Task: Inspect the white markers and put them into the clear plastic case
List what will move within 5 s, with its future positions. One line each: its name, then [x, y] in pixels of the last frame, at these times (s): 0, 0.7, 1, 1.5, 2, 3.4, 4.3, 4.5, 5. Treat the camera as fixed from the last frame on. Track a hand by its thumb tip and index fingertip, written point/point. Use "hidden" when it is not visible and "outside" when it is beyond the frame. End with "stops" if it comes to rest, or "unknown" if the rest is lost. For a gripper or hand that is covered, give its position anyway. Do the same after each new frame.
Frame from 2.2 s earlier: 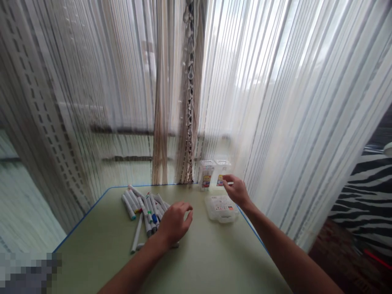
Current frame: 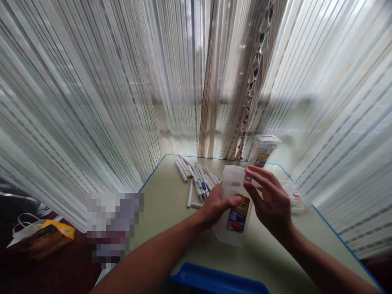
clear plastic case with hinged lid: [234, 206] [235, 206] [239, 206] [237, 208] [240, 210] [244, 210] [262, 208] [259, 204] [247, 192]
left hand: [244, 200]/[246, 187] [241, 201]/[241, 189] [239, 198]/[242, 187] [237, 198]/[241, 186] [240, 201]/[242, 189] [244, 215]/[245, 194] [248, 239]/[255, 205] [249, 228]/[251, 197] [240, 200]/[238, 179]
right hand: [247, 185]/[246, 172] [247, 186]/[247, 187] [249, 196]/[245, 189] [256, 182]/[248, 168] [261, 182]/[250, 172] [273, 169]/[260, 177] [291, 162]/[265, 168] [286, 163]/[268, 165] [276, 167]/[258, 165]

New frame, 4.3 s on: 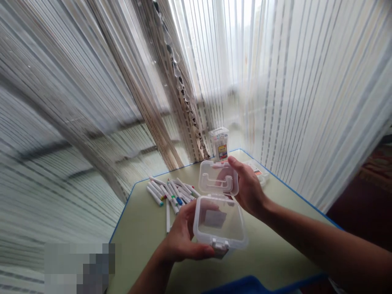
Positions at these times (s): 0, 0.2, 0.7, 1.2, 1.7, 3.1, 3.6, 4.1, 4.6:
clear plastic case with hinged lid: [218, 214] [216, 211] [208, 200] [207, 191] [203, 183] [218, 204] [238, 215] [243, 222] [243, 226]
left hand: [213, 257]/[216, 211] [209, 245]/[210, 204] [197, 216]/[198, 188] [197, 203]/[190, 187] [189, 195]/[188, 183] [201, 198]/[205, 181] [226, 197]/[239, 191] [234, 211]/[243, 200] [232, 215]/[238, 198]
right hand: [229, 156]/[215, 169] [228, 158]/[217, 165] [226, 163]/[213, 165] [221, 167]/[210, 168] [223, 167]/[213, 167] [243, 214]/[241, 211] [253, 237]/[266, 254] [257, 240]/[268, 250] [264, 249]/[259, 238]

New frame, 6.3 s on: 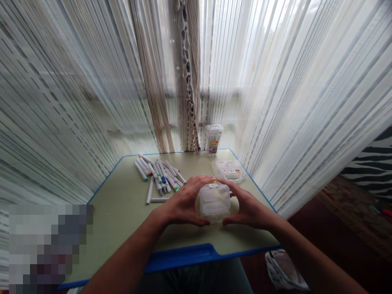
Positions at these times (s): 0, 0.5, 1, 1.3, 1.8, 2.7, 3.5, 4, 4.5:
white marker with teal ends: [140, 171] [140, 171] [140, 171] [140, 171] [140, 171] [132, 171] [129, 163] [191, 161] [191, 167]
left hand: [210, 226]/[217, 182] [210, 224]/[217, 183] [210, 226]/[218, 183] [212, 229]/[218, 182] [210, 230]/[213, 175] [146, 173]/[138, 173] [133, 171]/[130, 168] [183, 167]/[184, 161] [183, 173]/[184, 167]
right hand: [223, 225]/[217, 180] [224, 225]/[217, 179] [224, 224]/[218, 179] [224, 224]/[218, 179] [229, 226]/[222, 177] [210, 158]/[209, 161] [212, 159]/[211, 161] [211, 153]/[205, 151] [204, 162]/[202, 160]

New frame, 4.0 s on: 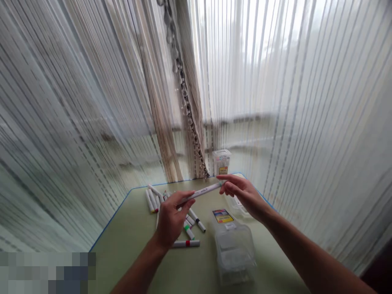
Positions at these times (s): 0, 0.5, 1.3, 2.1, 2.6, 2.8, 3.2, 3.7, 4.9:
white marker with teal ends: [202, 192] [197, 201] [202, 203] [156, 210] [197, 202] stops
left hand: [193, 200]/[194, 193] [195, 208]/[194, 200] [198, 212]/[200, 205] [163, 198]/[166, 197] [186, 200]/[192, 200] [188, 204]/[194, 202] [185, 206]/[193, 203] [185, 206]/[192, 202] [192, 205]/[194, 203]
right hand: [223, 183]/[216, 180] [217, 193]/[214, 190] [215, 194]/[211, 188] [172, 208]/[174, 201] [218, 190]/[211, 192] [216, 192]/[212, 192] [219, 193]/[213, 194] [217, 194]/[212, 193] [215, 199]/[214, 196]

